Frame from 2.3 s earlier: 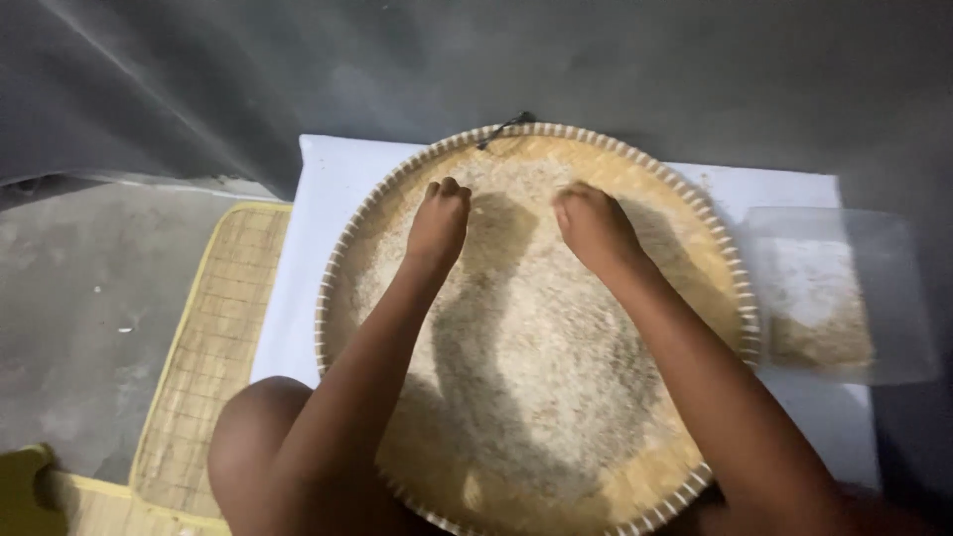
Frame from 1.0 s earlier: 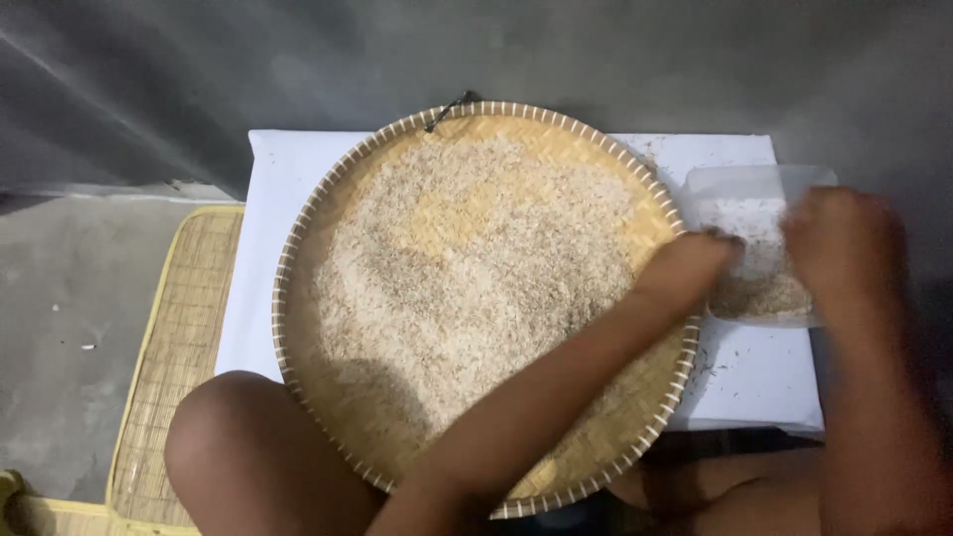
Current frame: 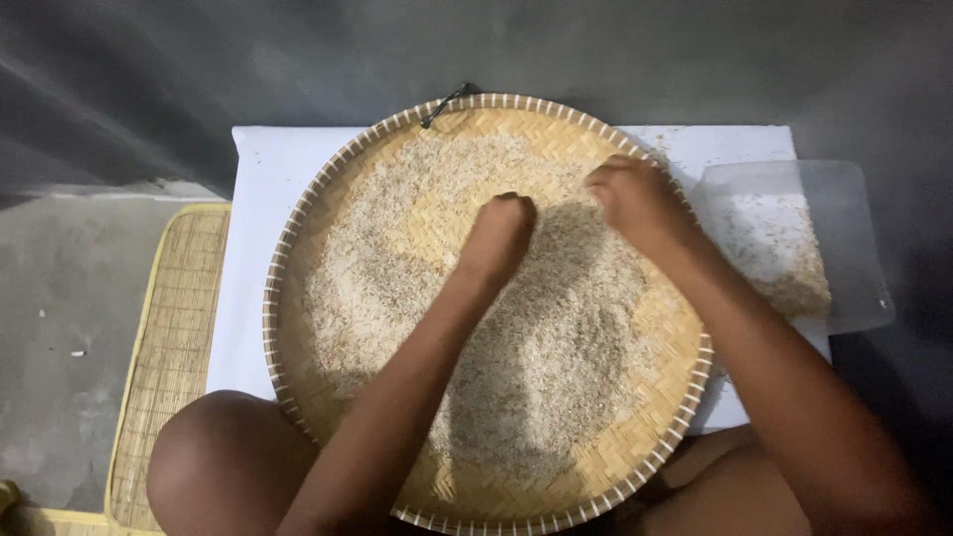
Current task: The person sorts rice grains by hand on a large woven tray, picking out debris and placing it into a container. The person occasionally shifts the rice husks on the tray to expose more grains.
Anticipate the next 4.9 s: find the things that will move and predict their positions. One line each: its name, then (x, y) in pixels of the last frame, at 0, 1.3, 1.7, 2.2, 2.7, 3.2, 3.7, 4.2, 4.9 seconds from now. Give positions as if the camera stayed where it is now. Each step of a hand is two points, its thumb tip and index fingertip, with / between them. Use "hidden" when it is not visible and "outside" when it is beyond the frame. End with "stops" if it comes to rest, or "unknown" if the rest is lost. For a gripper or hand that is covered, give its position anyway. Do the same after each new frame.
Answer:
left hand: (519, 225)/(525, 228) (555, 258)/(562, 259) (623, 227)/(634, 230) (608, 303)/(619, 308) (598, 331)/(603, 327) (698, 245)/(720, 249) (464, 260)/(465, 262) (410, 287)/(421, 285) (455, 267)/(457, 261)
right hand: (597, 191)/(589, 193) (623, 269)/(617, 267) (705, 242)/(711, 237) (704, 313)/(687, 308) (633, 334)/(623, 325) (820, 241)/(806, 220) (621, 319)/(617, 318) (781, 250)/(760, 211) (630, 256)/(616, 252)

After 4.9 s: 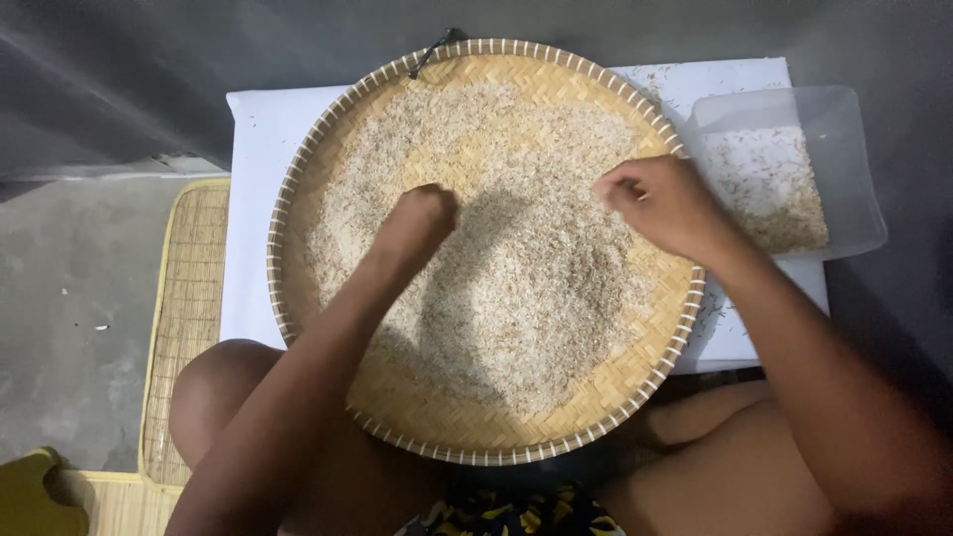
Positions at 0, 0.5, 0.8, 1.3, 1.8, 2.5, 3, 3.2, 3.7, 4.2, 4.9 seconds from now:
left hand: (446, 221)/(448, 215) (529, 263)/(551, 257) (518, 263)/(520, 263) (503, 276)/(503, 275) (505, 276)/(502, 279) (459, 240)/(473, 235) (338, 281)/(345, 283) (347, 289)/(352, 288) (452, 326)/(463, 310) (468, 253)/(477, 233) (373, 189)/(365, 209)
right hand: (614, 192)/(601, 191) (571, 209)/(557, 227) (762, 156)/(767, 147) (552, 324)/(550, 307) (561, 306)/(556, 304) (726, 160)/(713, 168) (720, 200)/(751, 175) (703, 204)/(736, 180) (537, 304)/(529, 339) (601, 237)/(604, 250) (733, 203)/(737, 189)

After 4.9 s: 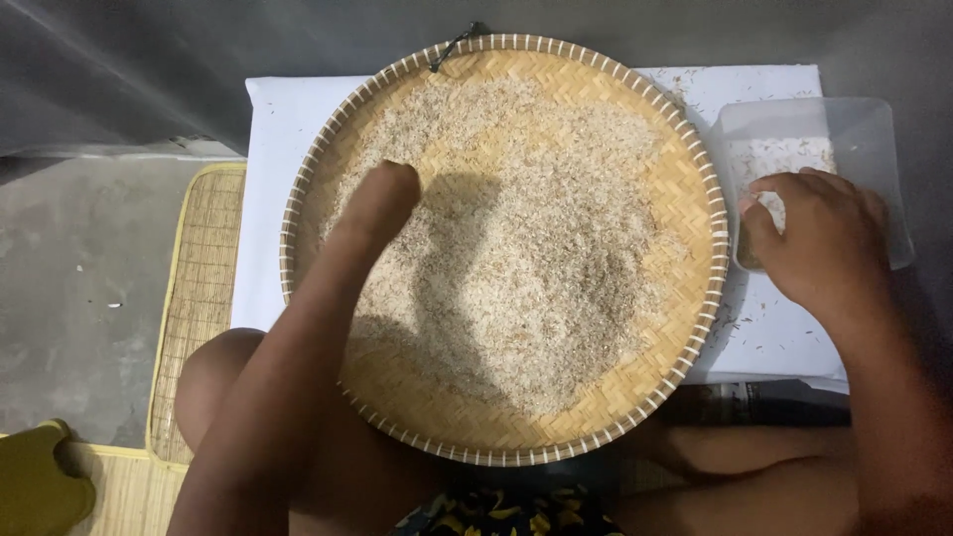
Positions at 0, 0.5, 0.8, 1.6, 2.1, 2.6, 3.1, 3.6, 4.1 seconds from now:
left hand: (390, 184)/(381, 204) (418, 207)/(411, 207) (422, 209)/(414, 212) (549, 304)/(585, 295) (485, 222)/(492, 216) (447, 216)/(461, 212) (448, 224)/(458, 216) (460, 229)/(489, 227) (463, 231)/(476, 224)
right hand: (760, 212)/(764, 196) (717, 222)/(727, 205) (694, 230)/(707, 211) (572, 253)/(557, 285) (833, 166)/(824, 135) (677, 216)/(653, 202) (649, 228)/(646, 228) (740, 245)/(730, 235) (660, 301)/(651, 311)

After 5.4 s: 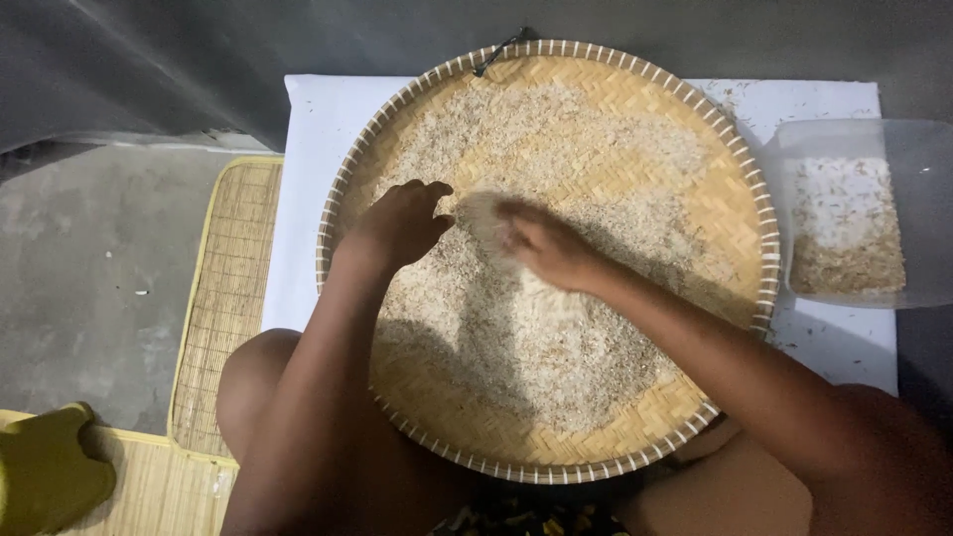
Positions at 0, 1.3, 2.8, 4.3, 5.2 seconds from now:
left hand: (444, 224)/(446, 199) (458, 238)/(471, 210) (535, 208)/(544, 202) (538, 232)/(549, 227) (556, 249)/(571, 213)
right hand: (503, 233)/(489, 205) (568, 190)/(548, 174) (612, 219)/(624, 210) (601, 155)/(604, 147) (857, 225)/(859, 192)

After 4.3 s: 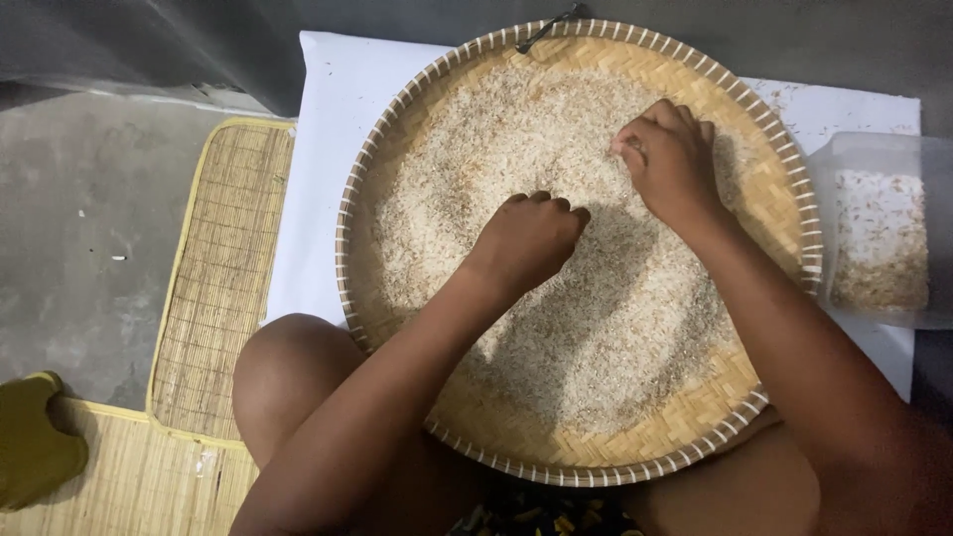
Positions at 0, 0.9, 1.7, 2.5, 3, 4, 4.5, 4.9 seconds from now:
left hand: (558, 231)/(569, 225) (575, 249)/(593, 213) (573, 263)/(590, 265) (580, 370)/(577, 402) (531, 201)/(529, 217) (530, 319)/(536, 317) (579, 341)/(589, 338) (538, 307)/(551, 308)
right hand: (623, 154)/(627, 147) (878, 248)/(884, 216) (849, 235)/(866, 179) (581, 381)/(576, 397) (606, 225)/(597, 235) (581, 330)/(574, 324) (603, 312)/(582, 324) (695, 284)/(679, 278)

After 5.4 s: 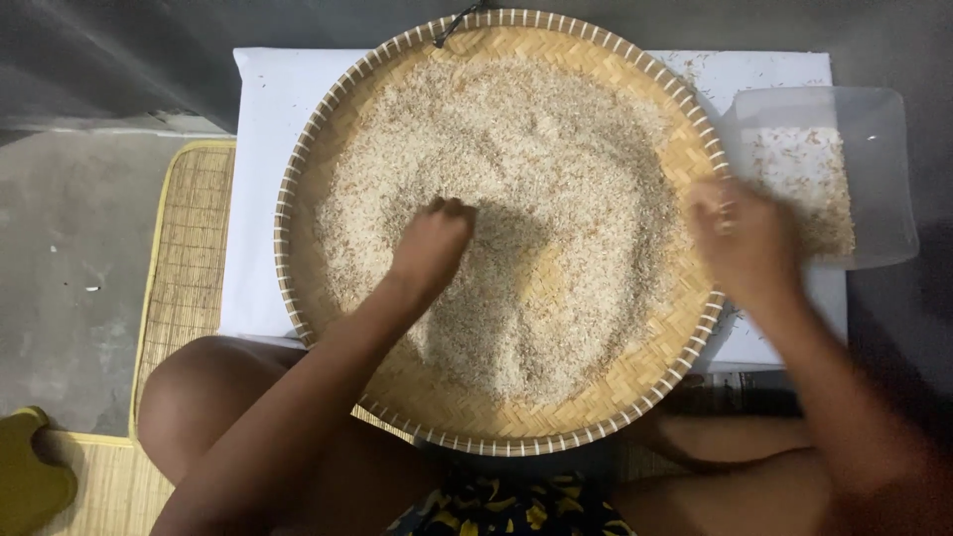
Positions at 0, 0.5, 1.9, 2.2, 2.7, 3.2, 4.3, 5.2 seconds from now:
left hand: (452, 228)/(458, 231) (550, 313)/(587, 296) (528, 321)/(527, 311) (449, 211)/(451, 219) (554, 296)/(569, 293) (482, 257)/(498, 259) (523, 255)/(539, 244) (594, 333)/(615, 327)
right hand: (702, 206)/(704, 187) (572, 265)/(571, 296) (549, 268)/(540, 285) (776, 153)/(759, 198) (574, 256)/(559, 268) (670, 195)/(675, 238) (702, 198)/(690, 208) (583, 284)/(571, 321)

